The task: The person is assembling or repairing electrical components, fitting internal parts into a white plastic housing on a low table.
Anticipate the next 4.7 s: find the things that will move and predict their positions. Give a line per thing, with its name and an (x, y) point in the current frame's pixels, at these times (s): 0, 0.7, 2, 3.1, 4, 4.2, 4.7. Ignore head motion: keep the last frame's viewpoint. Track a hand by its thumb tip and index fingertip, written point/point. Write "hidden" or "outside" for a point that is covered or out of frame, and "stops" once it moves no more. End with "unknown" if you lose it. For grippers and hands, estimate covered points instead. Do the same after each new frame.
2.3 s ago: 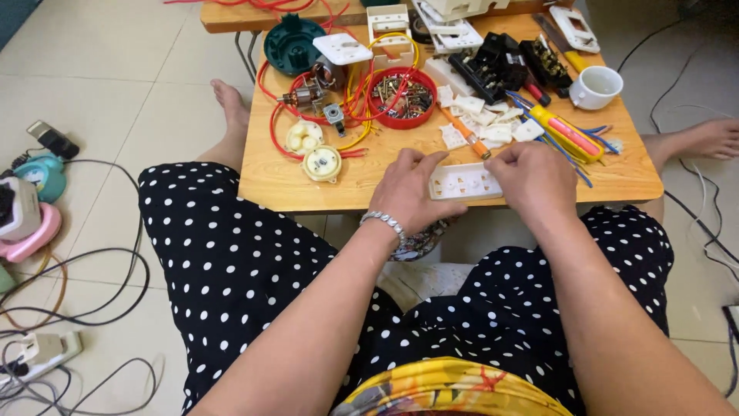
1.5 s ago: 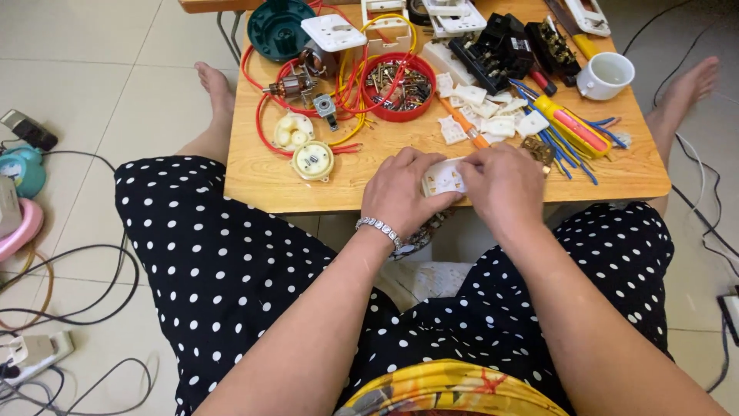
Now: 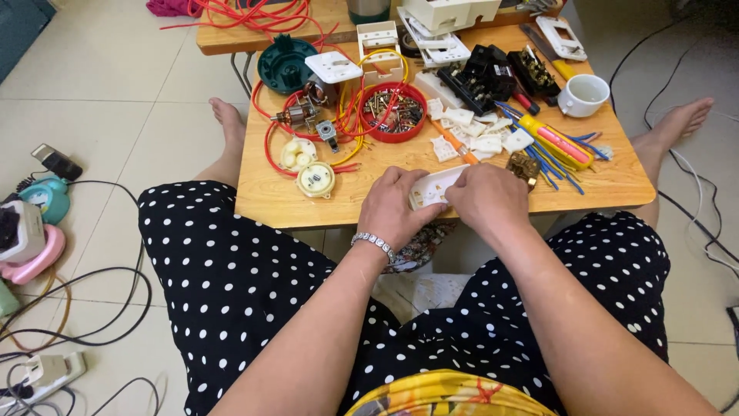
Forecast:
left hand: (439, 210)/(424, 175) (435, 209)/(421, 169) (430, 214)/(420, 154) (422, 209)/(418, 150) (434, 209)/(417, 150) (435, 212)/(413, 158) (438, 211)/(421, 174)
right hand: (458, 192)/(458, 192) (442, 191)/(443, 201) (425, 195)/(424, 193) (419, 184)/(421, 181) (438, 178)/(439, 174) (480, 165)/(484, 164) (450, 173)/(451, 174)

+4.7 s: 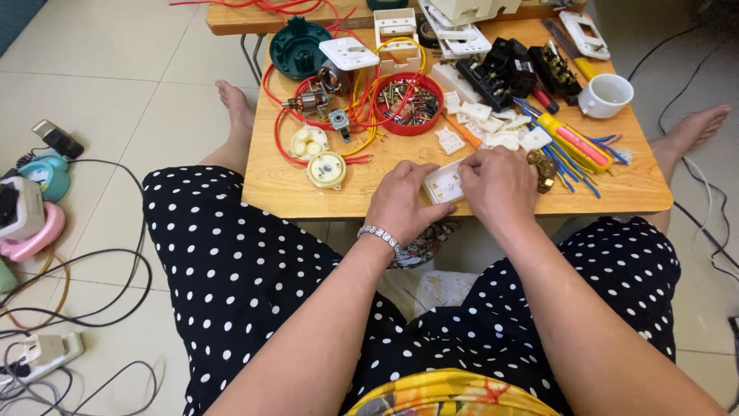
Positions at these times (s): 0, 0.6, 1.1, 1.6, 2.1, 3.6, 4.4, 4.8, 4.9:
white plastic socket housing: (455, 180) (455, 177) (452, 179) (447, 182) (453, 177) (440, 175) stops
left hand: (451, 207)/(434, 169) (448, 207)/(432, 168) (447, 206)/(432, 169) (447, 206)/(431, 170) (449, 205)/(433, 168) (429, 187)/(430, 168) stops
right hand: (464, 169)/(465, 170) (479, 176)/(478, 180) (465, 169)/(463, 168) (449, 176)/(445, 176) (459, 184)/(460, 184) (433, 168)/(433, 168) (439, 171)/(438, 168) (428, 176)/(425, 166) (427, 176)/(422, 167)

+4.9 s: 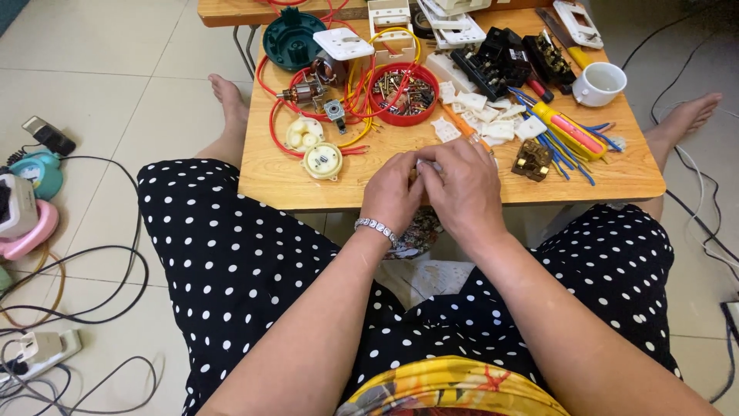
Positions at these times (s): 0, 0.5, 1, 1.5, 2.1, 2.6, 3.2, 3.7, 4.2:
left hand: (422, 174)/(423, 163) (427, 175)/(427, 163) (425, 173)/(425, 161) (426, 172)/(424, 162) (428, 172)/(425, 162) (443, 172)/(428, 152) (440, 185)/(418, 142) (437, 188)/(422, 146) (435, 185)/(421, 147)
right hand: (423, 165)/(419, 156) (436, 165)/(437, 162) (436, 159)/(435, 157) (432, 162)/(436, 160) (465, 154)/(469, 151) (477, 151)/(475, 144) (459, 167)/(462, 162) (465, 164)/(469, 160) (434, 161)/(434, 157)

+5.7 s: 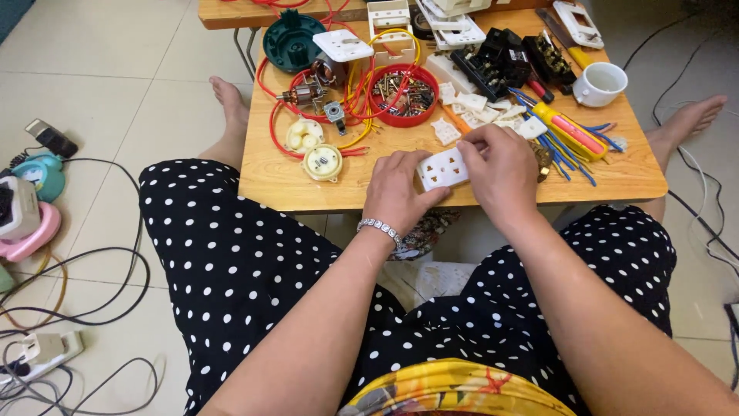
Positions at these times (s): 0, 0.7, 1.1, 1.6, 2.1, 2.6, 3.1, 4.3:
right hand: (460, 147)/(467, 146) (460, 154)/(465, 153) (473, 184)/(480, 184) (471, 176)/(475, 172) (460, 162)/(459, 160) (476, 149)/(477, 146) (458, 154)/(457, 150) (476, 155)/(477, 151)

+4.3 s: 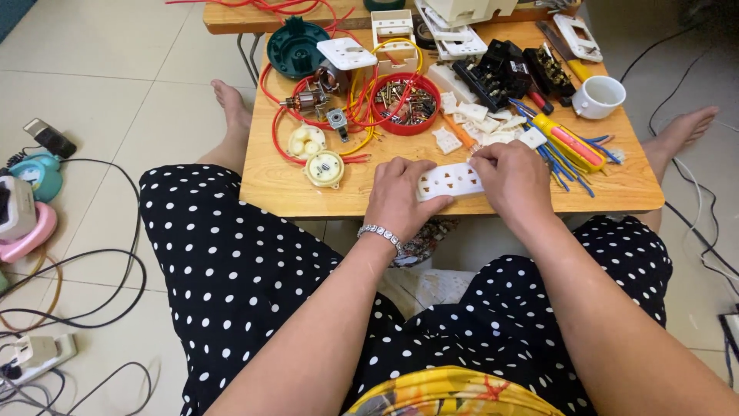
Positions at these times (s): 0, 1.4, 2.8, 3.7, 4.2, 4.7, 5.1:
right hand: (477, 164)/(477, 159) (480, 175)/(480, 172) (462, 192)/(465, 189) (458, 189)/(462, 188) (453, 191)/(456, 189) (451, 191)/(452, 189) (470, 187)/(472, 184)

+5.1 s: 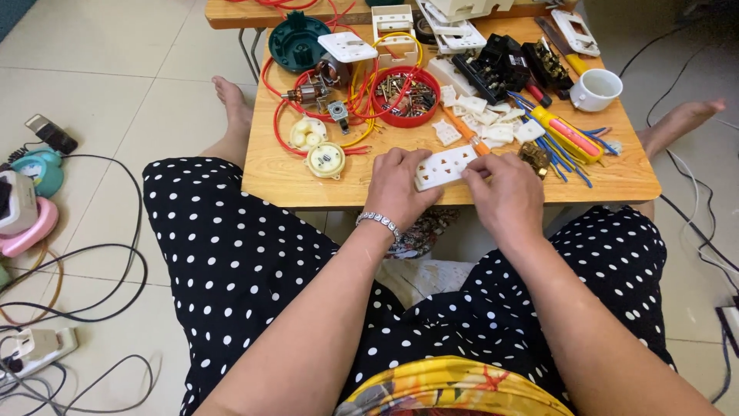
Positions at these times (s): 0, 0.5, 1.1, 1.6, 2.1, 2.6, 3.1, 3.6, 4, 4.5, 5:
white plastic socket housing: (447, 166) (445, 166) (447, 165) (438, 169) (439, 168) (444, 158) (449, 148) (449, 151) (446, 151) (448, 156) (447, 159)
left hand: (440, 191)/(427, 154) (438, 188)/(426, 154) (431, 190)/(420, 141) (438, 194)/(422, 145) (441, 194)/(423, 139) (432, 188)/(420, 136) (419, 182)/(419, 130) (417, 180)/(419, 130) (419, 181)/(419, 132) stops
right hand: (468, 177)/(470, 174) (446, 184)/(448, 181) (437, 187)/(439, 183) (435, 153)/(438, 155) (440, 167)/(439, 168) (415, 165)/(423, 166) (413, 171)/(421, 172) (416, 173)/(419, 172) (416, 170)/(422, 169) (416, 174)/(419, 172) (420, 183)/(425, 182)

